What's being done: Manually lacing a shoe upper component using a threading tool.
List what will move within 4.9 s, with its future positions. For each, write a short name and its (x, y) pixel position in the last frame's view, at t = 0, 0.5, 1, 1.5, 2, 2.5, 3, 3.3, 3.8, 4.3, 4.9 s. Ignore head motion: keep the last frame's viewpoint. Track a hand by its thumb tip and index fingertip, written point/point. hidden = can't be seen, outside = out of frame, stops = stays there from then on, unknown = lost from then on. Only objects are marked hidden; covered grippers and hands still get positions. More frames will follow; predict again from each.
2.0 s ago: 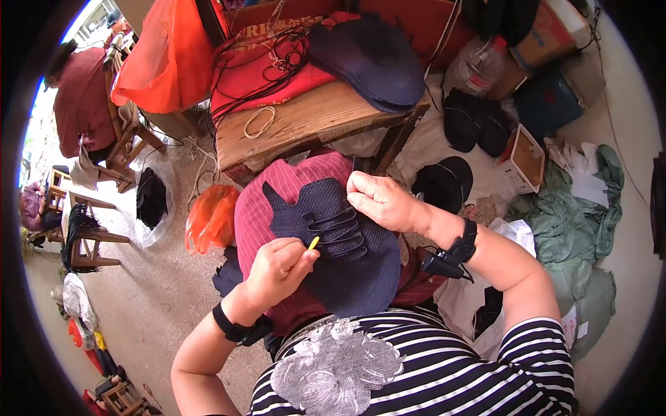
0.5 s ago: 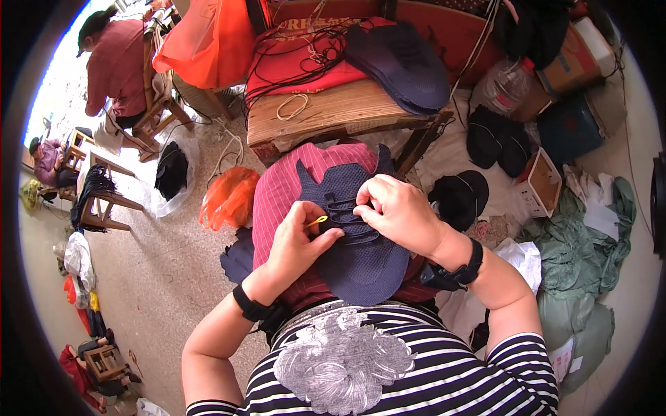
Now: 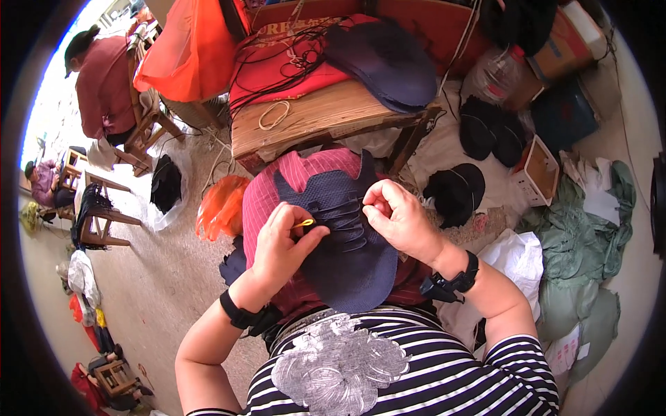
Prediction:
navy mesh shoe upper: (343, 237) (344, 243) (343, 244) (343, 234) (347, 232) (345, 214) (382, 55) stops
yellow threading needle: (304, 224) (331, 205) (325, 197) (271, 207) (280, 205) (245, 222) (250, 268) (252, 284) (255, 301) (246, 289) (248, 283)
left hand: (325, 232)/(309, 222) (337, 210)/(333, 202) (333, 209)/(325, 200) (290, 209)/(278, 216) (297, 208)/(278, 215) (248, 214)/(252, 204) (226, 267)/(230, 264) (233, 312)/(236, 311) (254, 298)/(261, 302) (249, 285)/(248, 292) (255, 280)/(246, 290)
right hand: (366, 212)/(370, 205) (356, 213)/(362, 204) (357, 214)/(361, 204) (368, 189)/(377, 178) (376, 179)/(374, 180) (388, 209)/(381, 208) (448, 35)/(453, 35) (316, 104)/(311, 122) (214, 238)/(219, 253) (223, 242)/(227, 262) (225, 239)/(230, 264)

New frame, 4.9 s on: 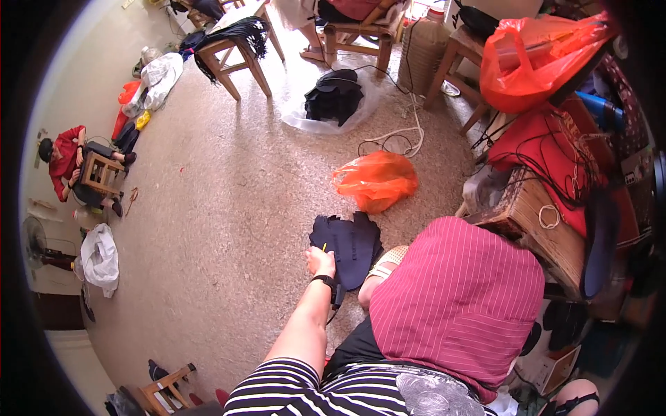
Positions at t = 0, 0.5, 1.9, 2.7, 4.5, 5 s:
navy mesh shoe upper: (348, 248) (351, 249) (499, 327) (489, 314) (509, 336) (507, 315)
yellow threading needle: (324, 248) (325, 245) (449, 321) (423, 319) (493, 280) (487, 330)
black shoelace: hidden hidden hidden (579, 193) (522, 313) (514, 326)
left hand: (332, 253)/(315, 250) (330, 250)/(320, 249) (462, 324)/(450, 314) (443, 319)/(434, 310) (514, 283)/(519, 293) (508, 336)/(507, 339)
right hand: (547, 349)/(531, 367) (564, 358)/(553, 377) (624, 312)/(620, 303) (583, 204)/(578, 202) (527, 328)/(536, 322) (524, 332)/(516, 330)

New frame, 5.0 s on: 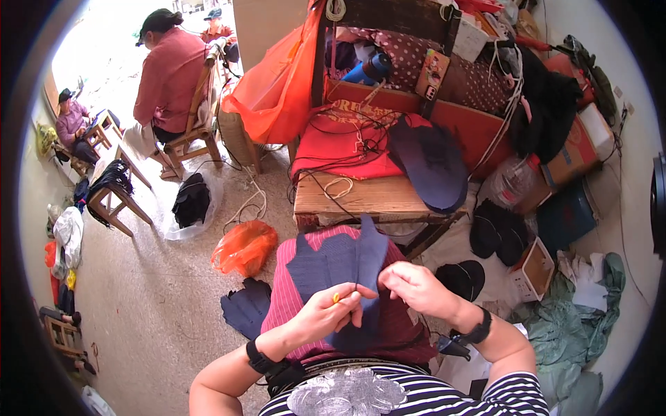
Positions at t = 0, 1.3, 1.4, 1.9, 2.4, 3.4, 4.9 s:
navy mesh shoe upper: (338, 279) (394, 297) stops
yellow threading needle: (336, 300) (348, 297) (350, 289) (370, 269) (367, 267) (373, 278) (386, 294)
black shoelace: (366, 283) (406, 270) (408, 270) (378, 268) (375, 264) (379, 267) (392, 284)
left hand: (359, 293)/(373, 296) (367, 303)/(369, 286) (360, 295)/(364, 284) (365, 272)/(368, 274) (363, 269)/(366, 271) (371, 271)/(374, 274) (381, 297)/(381, 297)
right hand: (382, 281)/(381, 285) (410, 283)/(405, 292) (417, 290)/(413, 300) (395, 278)/(386, 266) (385, 269)/(386, 265) (379, 270)/(383, 272) (393, 281)/(393, 280)

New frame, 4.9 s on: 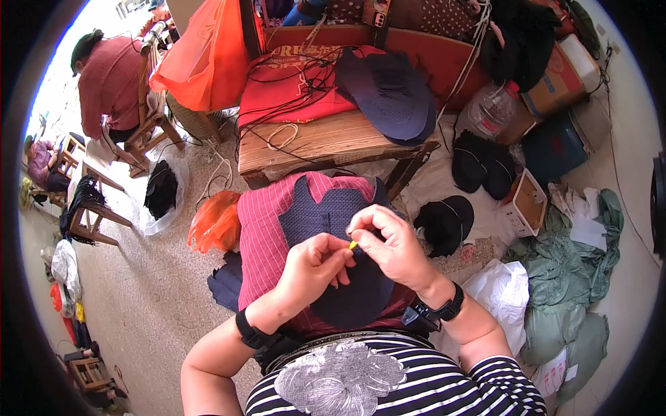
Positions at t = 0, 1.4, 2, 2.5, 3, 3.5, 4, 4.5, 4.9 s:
yellow threading needle: (351, 248) (365, 230) (378, 222) (360, 226) (362, 227) (289, 266) (340, 272) (367, 229) (355, 229)
black shoelace: (355, 235) hidden hidden hidden hidden (327, 244) (353, 232) hidden hidden
left hand: (347, 252)/(348, 252) (345, 260)/(360, 238) (342, 260)/(359, 240) (344, 260)/(361, 241) (349, 239)/(333, 234) (285, 282)/(265, 283) (333, 283)/(324, 278) (353, 293)/(366, 260) (351, 291)/(364, 259)
right hand: (355, 232)/(355, 231) (384, 228)/(386, 231) (391, 218)/(397, 222) (368, 231)/(375, 232) (354, 204)/(361, 227) (361, 205)/(370, 224) (357, 284)/(344, 269) (386, 230)/(388, 231) (369, 236)/(375, 234)

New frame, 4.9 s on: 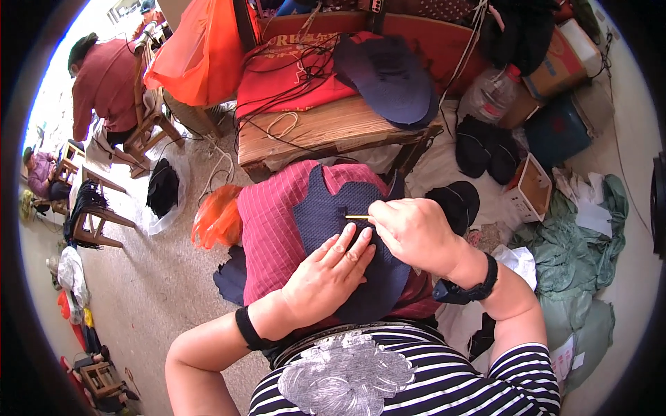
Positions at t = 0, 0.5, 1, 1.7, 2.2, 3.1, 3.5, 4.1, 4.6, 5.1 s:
yellow threading needle: (360, 216) (339, 217) (346, 215) (294, 248) (220, 266) (153, 280) (197, 252) (240, 268) (290, 282) (329, 232)
black shoelace: hidden hidden (364, 227) (334, 229) (330, 225) (278, 235) (292, 233) (344, 221) stops
left hand: (358, 281)/(370, 247) (354, 281)/(366, 248) (331, 229)/(319, 219) (280, 265)/(276, 261) (291, 241)/(292, 236) (152, 259)/(155, 251) (193, 227)/(206, 214) (331, 230)/(322, 223) (313, 232)/(313, 230) (329, 231)/(330, 225)
right hand: (374, 223)/(381, 221) (355, 217)/(360, 210) (364, 206)/(362, 197) (360, 193)/(359, 201) (369, 189)/(360, 202) (382, 232)/(384, 220) (389, 225)/(388, 217) (388, 225)/(386, 214) (383, 221)/(381, 211) (390, 238)/(390, 229)

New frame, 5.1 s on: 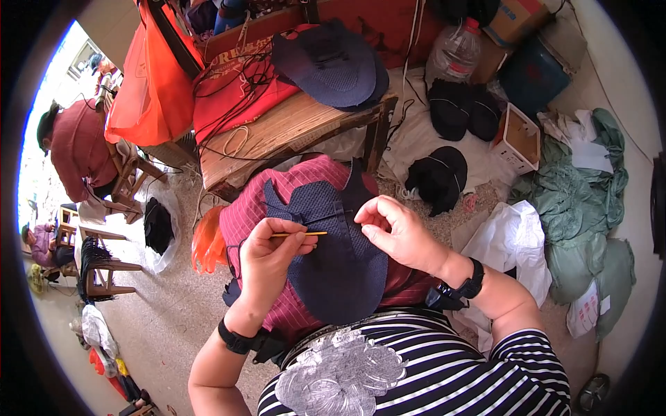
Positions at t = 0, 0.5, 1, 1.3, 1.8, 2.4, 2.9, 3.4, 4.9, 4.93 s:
yellow threading needle: (300, 234) (320, 229) (320, 231) (324, 230) (328, 229) (353, 221) (414, 173) (489, 131) (346, 244) (346, 244)
black shoelace: (312, 220) (247, 250) (247, 249) (248, 247) (245, 248) (248, 242) (343, 225) (404, 202) (338, 225) (338, 225)
left hand: (300, 234)/(300, 227) (312, 230)/(310, 230) (313, 231)/(310, 231) (320, 232)/(317, 232) (335, 230)/(330, 223) (333, 255)/(316, 202) (335, 262)/(337, 219) (333, 292)/(345, 261) (339, 304)/(358, 283) (338, 304)/(357, 282)
right hand: (365, 227)/(362, 217) (354, 236)/(353, 221) (354, 235)/(353, 224) (354, 234)/(350, 224) (349, 232)/(348, 225) (357, 218)/(356, 218) (429, 160)/(417, 160) (493, 135)/(486, 137) (355, 245)/(359, 235) (359, 246)/(363, 234)

